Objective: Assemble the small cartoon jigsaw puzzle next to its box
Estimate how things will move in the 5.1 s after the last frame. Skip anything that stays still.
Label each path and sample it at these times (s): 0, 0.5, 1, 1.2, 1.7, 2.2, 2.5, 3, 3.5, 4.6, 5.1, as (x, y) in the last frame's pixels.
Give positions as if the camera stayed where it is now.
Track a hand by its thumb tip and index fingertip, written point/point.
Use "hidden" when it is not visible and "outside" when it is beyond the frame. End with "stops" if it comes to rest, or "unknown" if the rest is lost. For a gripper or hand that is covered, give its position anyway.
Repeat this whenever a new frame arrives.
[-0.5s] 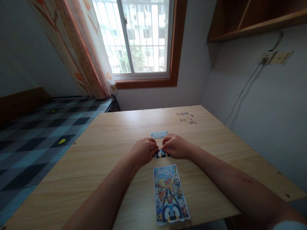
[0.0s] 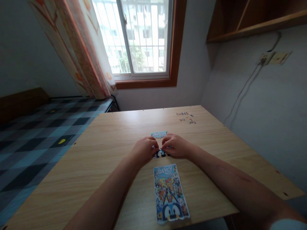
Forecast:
small purple jigsaw piece: (191, 115) (191, 115) (191, 115) (191, 115) (191, 115) (190, 115) (197, 114) (175, 124) (163, 147) (164, 147) (166, 146)
left hand: (157, 149)/(158, 150) (158, 146)/(157, 136) stops
right hand: (164, 150)/(162, 153) (163, 149)/(164, 153) (193, 118)/(190, 116) (201, 121)/(199, 118) (194, 116)/(195, 115) (191, 116)/(193, 116) (196, 113)/(200, 114) (177, 124)/(177, 119) (166, 147)/(165, 147) (165, 147)/(165, 148) (166, 146)/(163, 141)

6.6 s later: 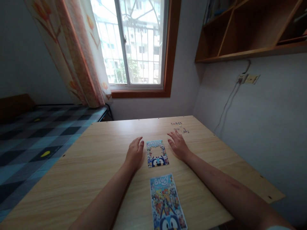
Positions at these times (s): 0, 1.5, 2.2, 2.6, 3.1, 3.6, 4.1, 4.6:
small yellowish jigsaw piece: (180, 127) (180, 126) (169, 125) (151, 148) (152, 149) (151, 149) (152, 150) hidden
left hand: (142, 141)/(143, 138) (143, 144)/(142, 139) (146, 147)/(146, 143) (148, 152)/(149, 148) (148, 152)/(149, 148) (148, 152)/(149, 148) (148, 151)/(149, 146) (150, 152)/(153, 149)
right hand: (169, 139)/(167, 134) (181, 127)/(180, 126) (170, 124)/(170, 124) (153, 148)/(151, 147) (154, 148)/(152, 147) (154, 148)/(152, 147) (156, 138)/(156, 137) (161, 148)/(162, 147)

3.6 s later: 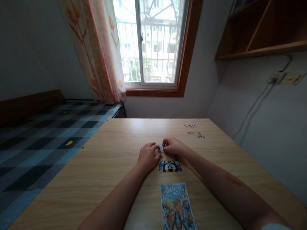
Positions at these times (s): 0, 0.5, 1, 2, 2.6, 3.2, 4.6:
small multicolored jigsaw piece: (199, 134) (199, 134) (199, 134) (199, 134) (199, 134) (199, 132) (166, 146)
right hand: (166, 150)/(163, 149) (168, 139)/(168, 139) (173, 150)/(174, 150) (171, 144)/(178, 147) (203, 128)/(203, 128) (199, 133)/(198, 132) (166, 147)/(165, 146)

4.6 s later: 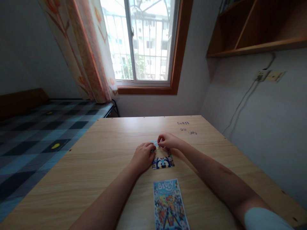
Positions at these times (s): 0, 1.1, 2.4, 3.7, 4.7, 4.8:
right hand: (159, 145)/(158, 145) (162, 146)/(165, 145) (164, 138)/(171, 141) (172, 150)/(165, 145) (189, 138)/(189, 133) (189, 138)/(189, 136)

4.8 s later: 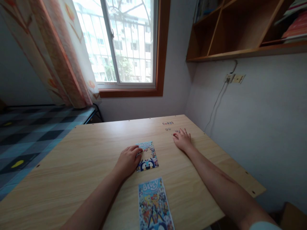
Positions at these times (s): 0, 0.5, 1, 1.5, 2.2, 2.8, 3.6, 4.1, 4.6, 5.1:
small multicolored jigsaw piece: (174, 135) (173, 140) (173, 141) (163, 143) (150, 146) (148, 149) stops
right hand: (174, 138)/(174, 136) (176, 136)/(176, 138) (174, 141)/(175, 142) (162, 144)/(162, 143) (150, 147)/(149, 145) (149, 149)/(147, 150) (151, 145)/(148, 142) (150, 149)/(147, 145) (149, 149)/(147, 146) (149, 145)/(147, 145)

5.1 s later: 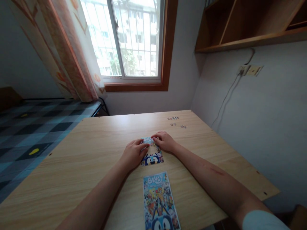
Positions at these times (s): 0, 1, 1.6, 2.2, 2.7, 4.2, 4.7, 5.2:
small multicolored jigsaw piece: (172, 125) (168, 128) (165, 131) (166, 131) (166, 132) (156, 146) stops
right hand: (153, 139)/(151, 139) (168, 130)/(169, 129) (170, 132)/(164, 130) (167, 133)/(165, 131) (166, 134)/(166, 134) (159, 148)/(156, 146) stops

